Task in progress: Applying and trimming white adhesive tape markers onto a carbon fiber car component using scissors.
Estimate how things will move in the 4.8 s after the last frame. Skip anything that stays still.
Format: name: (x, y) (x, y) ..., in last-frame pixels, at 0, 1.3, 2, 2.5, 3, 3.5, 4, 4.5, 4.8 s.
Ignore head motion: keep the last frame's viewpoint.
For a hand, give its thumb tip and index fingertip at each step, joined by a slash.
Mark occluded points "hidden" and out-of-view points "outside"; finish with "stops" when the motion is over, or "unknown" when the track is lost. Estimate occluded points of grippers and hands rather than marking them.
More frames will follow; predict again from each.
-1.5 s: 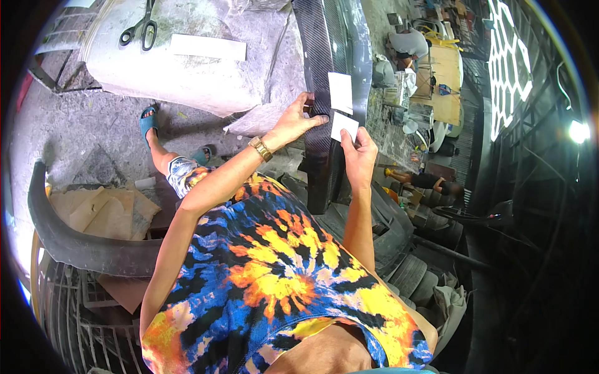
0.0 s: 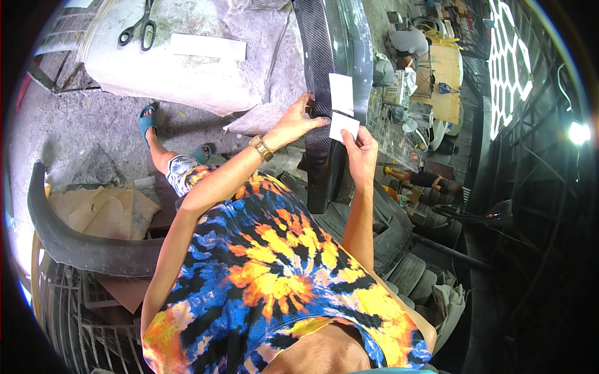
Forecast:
left hand: (328, 121)/(317, 98) (332, 121)/(316, 97) (333, 122)/(317, 97) (334, 123)/(317, 96) (334, 114)/(322, 94) (329, 125)/(311, 90) (328, 132)/(305, 84) (320, 124)/(299, 84) (318, 113)/(301, 85)
right hand: (343, 130)/(346, 133) (344, 128)/(345, 126) (344, 127)/(345, 126) (343, 128)/(344, 128) (345, 129)/(347, 127) (369, 137)/(371, 135) (367, 138)/(372, 135) (365, 142)/(373, 139) (370, 146)/(377, 143)

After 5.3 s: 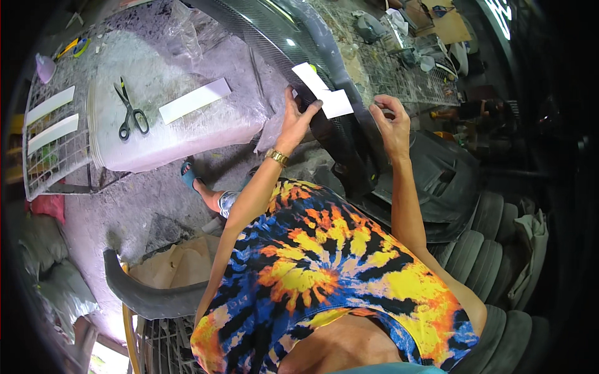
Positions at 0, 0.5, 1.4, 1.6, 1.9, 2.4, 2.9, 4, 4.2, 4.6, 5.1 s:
black-handled scissors: (130, 112) (130, 112) (130, 112) (130, 112) (130, 112) (130, 112) (135, 121) (383, 194) (437, 162) (421, 135) (413, 123)
white adhesive tape piece: (335, 104) (335, 104) (320, 106) (317, 108) (324, 105) (344, 120) stops
left hand: (323, 105)/(293, 83) (269, 121)/(270, 123) (305, 103)/(282, 87) (306, 104)/(285, 89) (314, 109)/(286, 87) (275, 112)/(266, 101) (133, 114)/(121, 122) (359, 194)/(354, 186) (315, 136)/(302, 125) (333, 118)/(304, 102) (337, 122)/(308, 98)
right hand: (372, 108)/(377, 101) (382, 110)/(380, 117) (328, 112)/(326, 101) (324, 117)/(323, 105) (331, 113)/(329, 104) (356, 115)/(355, 104) (305, 177)/(301, 170) (399, 219)/(370, 204) (447, 189)/(426, 164) (439, 153)/(438, 139) (429, 132)/(433, 119)

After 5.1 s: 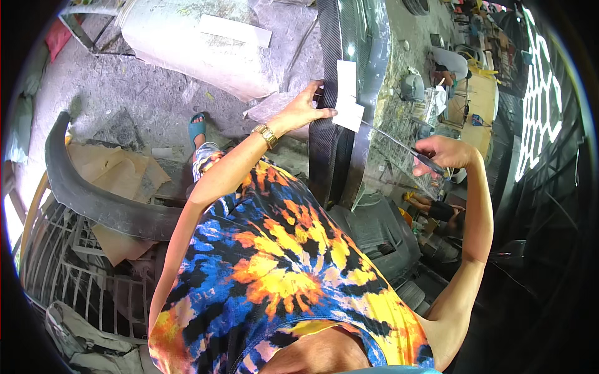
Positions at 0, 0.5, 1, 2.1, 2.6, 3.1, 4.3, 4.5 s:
black-handled scissors: (410, 151) (413, 146) (411, 144) (421, 154) (316, 112) (141, 5) (168, 3) (168, 3)
left hand: (336, 115)/(325, 82) (341, 115)/(329, 82) (343, 114)/(329, 83) (360, 122)/(347, 91) (295, 118)/(298, 114) (142, 10)/(144, 6) (329, 121)/(318, 98) (326, 120)/(315, 97)
right hand: (415, 173)/(423, 167) (419, 169)/(426, 161) (420, 168)/(432, 160) (429, 184)/(441, 180) (305, 154)/(316, 139) (287, 159)/(287, 142) (327, 142)/(342, 125) (326, 142)/(342, 124)

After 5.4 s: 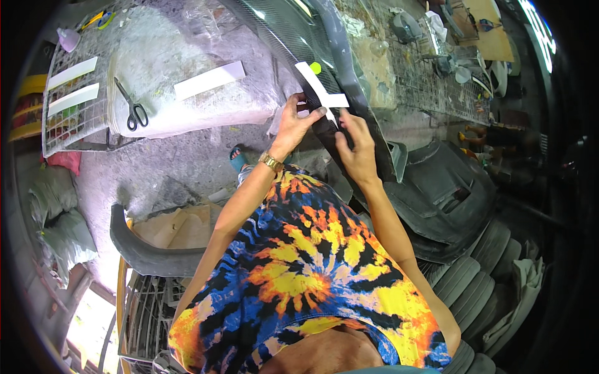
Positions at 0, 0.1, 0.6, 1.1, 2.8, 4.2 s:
left hand: (322, 109)/(309, 96) (322, 108)/(310, 96) (319, 102)/(311, 94) (320, 102)/(312, 97) (317, 108)/(309, 101) (302, 112)/(295, 96)
right hand: (341, 133)/(343, 109) (353, 127)/(354, 105) (346, 119)/(336, 104) (345, 125)/(329, 104) (340, 140)/(328, 112) (329, 135)/(327, 113)

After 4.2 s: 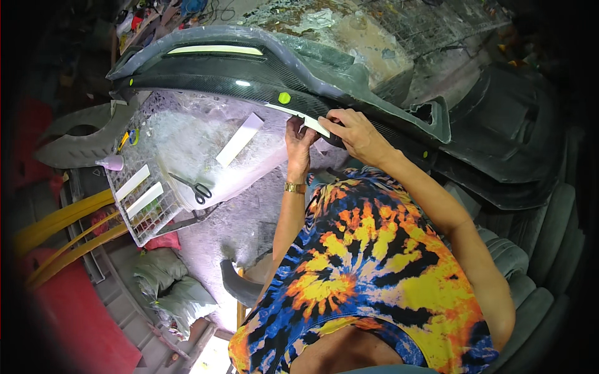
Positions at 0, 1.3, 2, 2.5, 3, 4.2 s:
left hand: (313, 126)/(303, 115) (301, 126)/(305, 135) (287, 188)/(293, 187) (310, 200)/(314, 204) (282, 110)/(300, 134) (281, 165)/(281, 175)
right hand: (343, 135)/(325, 118) (360, 119)/(356, 117) (368, 161)/(362, 158) (349, 167)/(348, 165) (326, 176)/(327, 174) (326, 182)/(324, 183)

